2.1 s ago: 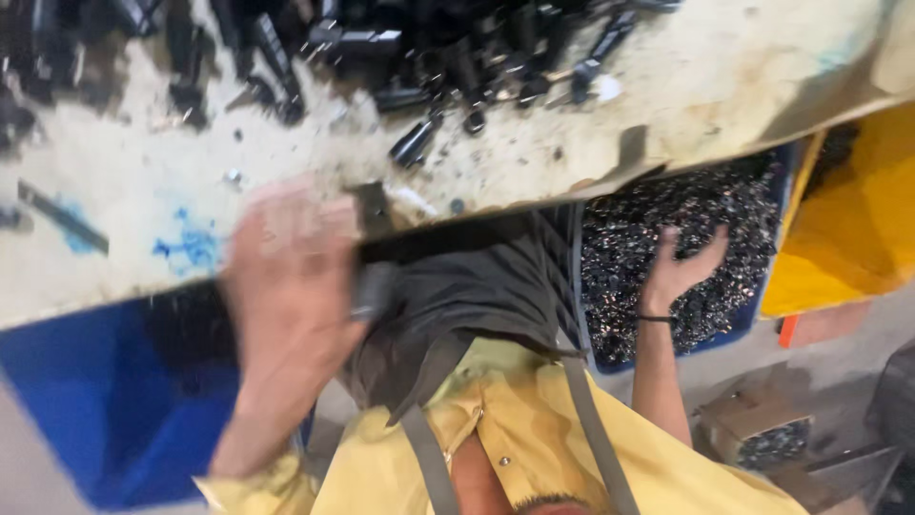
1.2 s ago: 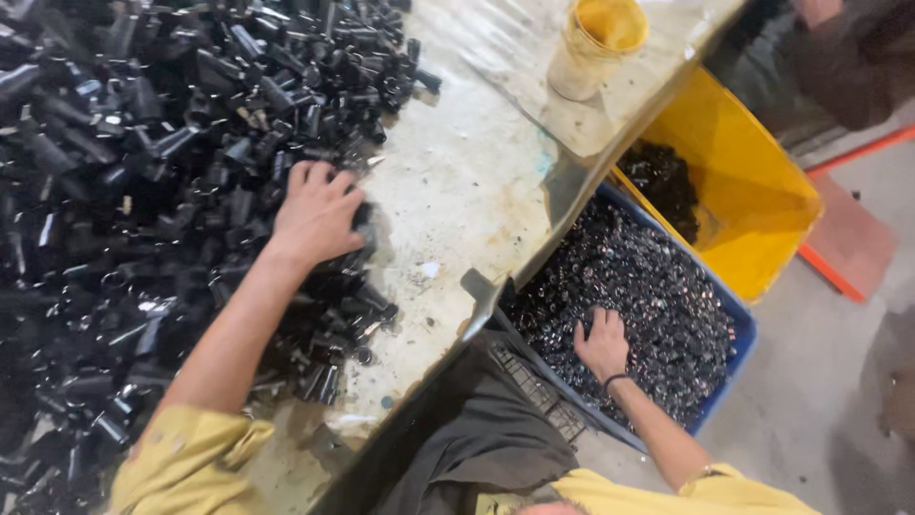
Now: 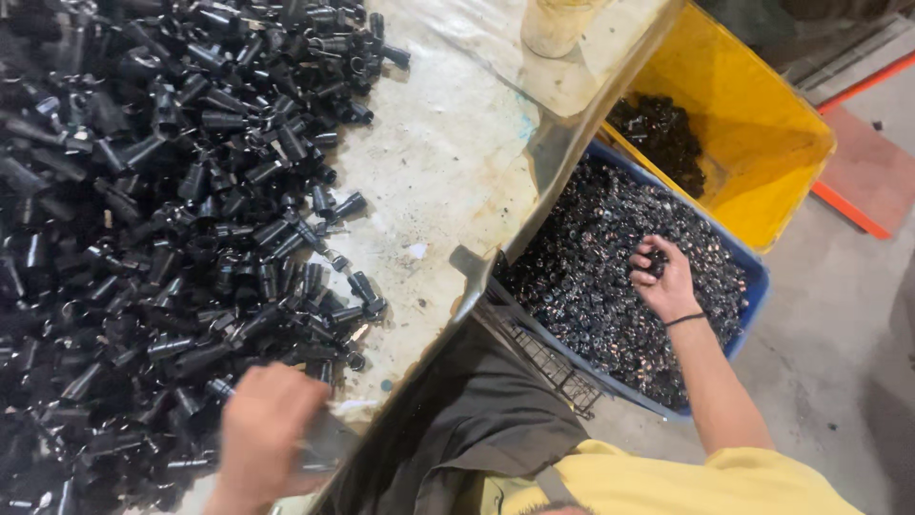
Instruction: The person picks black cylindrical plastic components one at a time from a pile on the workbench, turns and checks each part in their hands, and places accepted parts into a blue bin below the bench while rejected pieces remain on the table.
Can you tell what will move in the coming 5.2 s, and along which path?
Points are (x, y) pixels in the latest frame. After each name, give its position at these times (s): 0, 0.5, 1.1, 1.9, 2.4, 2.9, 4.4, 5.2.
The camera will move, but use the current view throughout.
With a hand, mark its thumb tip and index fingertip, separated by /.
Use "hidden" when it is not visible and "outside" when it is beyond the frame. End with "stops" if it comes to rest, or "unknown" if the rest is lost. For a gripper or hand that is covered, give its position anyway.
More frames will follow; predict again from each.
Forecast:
black cylindrical housing: hidden hidden (258, 369) (367, 450) hidden hidden hidden hidden
handful of small black switch inserts: (655, 262) (555, 288) (466, 358) (430, 381) (414, 391) (396, 401) hidden hidden
left hand: (326, 440)/(323, 391) (123, 504)/(34, 512) (297, 399)/(294, 377) (391, 436)/(364, 420) (441, 463)/(380, 399) outside (404, 456)/(356, 403) (411, 470)/(359, 391)
right hand: (654, 226)/(645, 226) (551, 264)/(533, 261) (462, 335)/(441, 343) (424, 379)/(417, 362) (426, 453)/(408, 450) (395, 381)/(360, 380) (390, 457)/(376, 456) (398, 447)/(381, 448)

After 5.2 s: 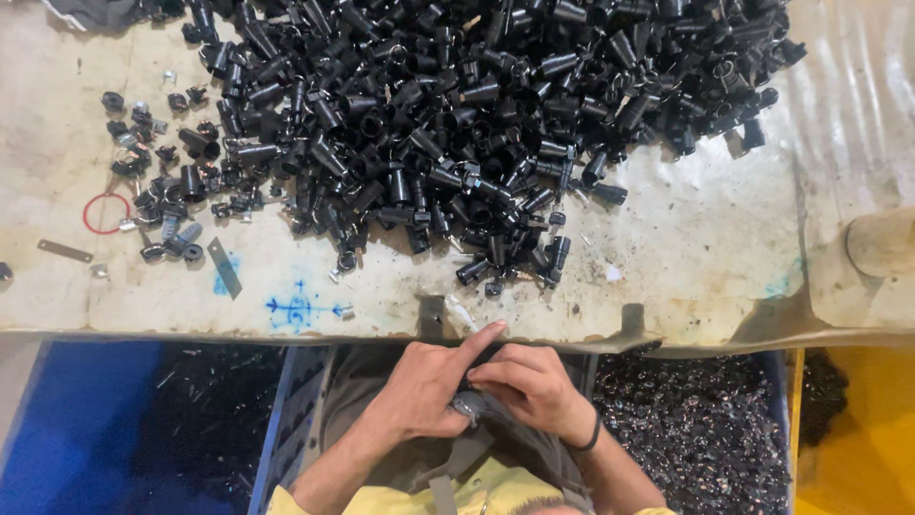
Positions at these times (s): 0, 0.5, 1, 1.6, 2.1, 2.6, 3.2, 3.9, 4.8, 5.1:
black cylindrical housing: hidden hidden (392, 206) (480, 368) (469, 371) hidden hidden hidden hidden hidden
black cylindrical housing: hidden hidden hidden hidden hidden hidden hidden (412, 331) (465, 387) hidden
handful of small black switch inserts: hidden (565, 324) (532, 364) (516, 339) hidden hidden (549, 363) (526, 341) hidden hidden
left hand: (464, 407)/(501, 320) (290, 408)/(271, 343) (415, 210)/(397, 187) (485, 372)/(480, 342) (478, 392)/(491, 321) (418, 402)/(436, 338) (413, 240)/(424, 225) (410, 352)/(442, 337) (462, 414)/(496, 319) (447, 421)/(475, 328)
right hand: (480, 384)/(478, 374) (582, 310)/(555, 309) (538, 341)/(516, 318) (512, 338)/(518, 324) (488, 377)/(490, 365) (473, 365)/(471, 351) (571, 345)/(545, 328) (543, 337)/(538, 334) (480, 394)/(476, 384) (463, 406)/(454, 397)

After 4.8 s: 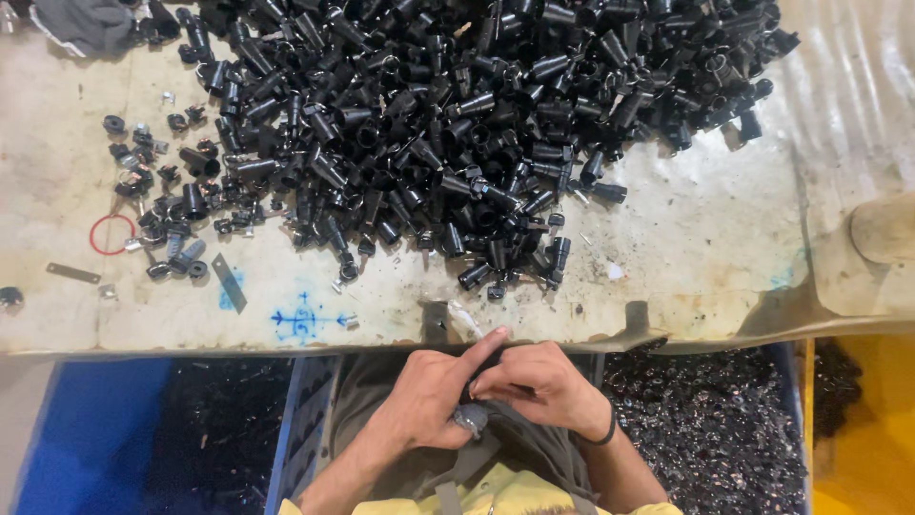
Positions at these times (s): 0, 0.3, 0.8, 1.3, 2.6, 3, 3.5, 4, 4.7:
black cylindrical housing: hidden hidden hidden (404, 295) (450, 375) (470, 382) (484, 410) hidden hidden
handful of small black switch inserts: hidden hidden (527, 361) (538, 377) (508, 363) (506, 373) hidden hidden (541, 363)
left hand: (468, 419)/(497, 323) (454, 426)/(477, 333) (380, 329)/(385, 281) (470, 305)/(451, 281) (467, 374)/(469, 331) (495, 389)/(482, 364) (495, 434)/(505, 347) (457, 454)/(487, 356) (329, 246)/(323, 215)
right hand: (485, 398)/(480, 389) (468, 411)/(458, 402) (545, 337)/(512, 355) (556, 368)/(537, 358) (521, 347)/(509, 333) (523, 369)/(504, 359) (499, 414)/(497, 405) (483, 430)/(467, 418) (561, 354)/(534, 348)

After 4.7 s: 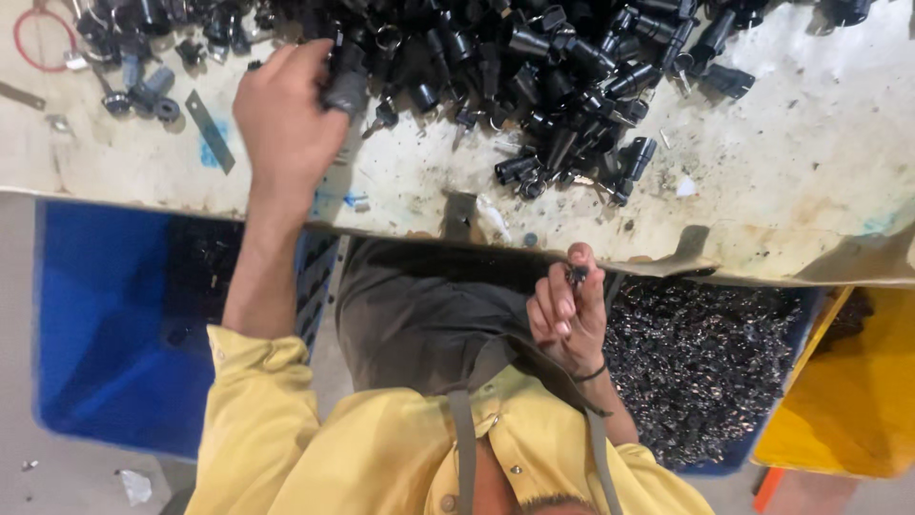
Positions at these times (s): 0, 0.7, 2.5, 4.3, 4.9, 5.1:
black cylindrical housing: (340, 60) (479, 288) hidden hidden hidden hidden
black cylindrical housing: hidden hidden hidden (337, 97) (518, 307) (510, 296)
handful of small black switch inserts: (576, 276) (527, 293) hidden hidden hidden hidden
handful of small black switch inserts: hidden hidden (681, 313) (752, 373) (579, 306) (564, 299)
left hand: (336, 87)/(329, 40) (496, 306)/(505, 260) (481, 58)/outside (409, 105)/(373, 72) (535, 321)/(540, 294) (535, 309)/(535, 280)
right hand: (602, 270)/(573, 259) (529, 311)/(551, 290) (667, 290)/(730, 300) (791, 353)/(786, 354) (609, 308)/(587, 296) (579, 311)/(589, 292)

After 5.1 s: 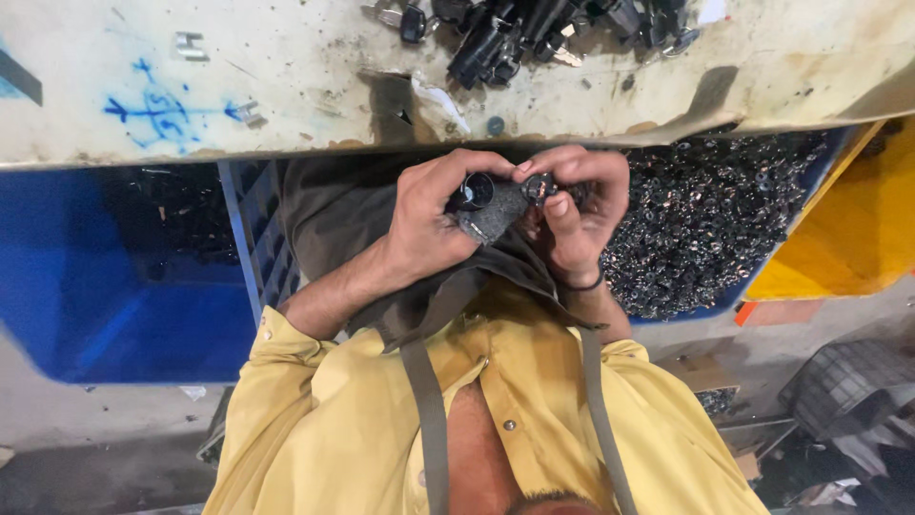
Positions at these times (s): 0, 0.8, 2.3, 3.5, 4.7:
handful of small black switch inserts: (540, 189) hidden hidden (530, 125) hidden
left hand: (508, 202)/(503, 168) (367, 243)/(368, 161) (486, 202)/(514, 79) outside (478, 220)/(493, 124)
right hand: (560, 204)/(572, 174) (467, 213)/(464, 190) (497, 173)/(511, 168) (535, 115)/(531, 68) (488, 196)/(490, 192)

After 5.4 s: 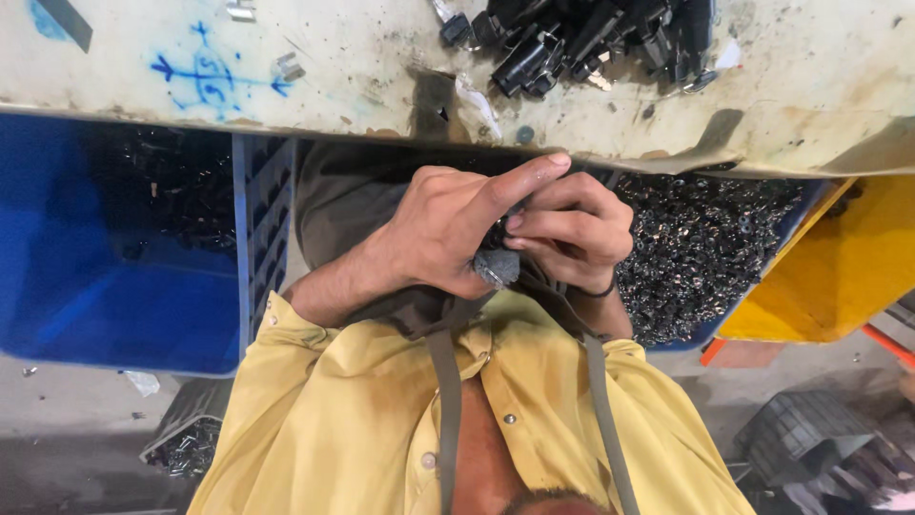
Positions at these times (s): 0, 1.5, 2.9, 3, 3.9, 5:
left hand: (509, 252)/(551, 156) (502, 239)/(530, 139) outside outside (483, 245)/(513, 132) unknown
right hand: (506, 238)/(523, 222) (490, 221)/(507, 209) (575, 159)/(520, 151) (584, 172)/(539, 140) (481, 223)/(485, 208) (706, 210)/(755, 219)

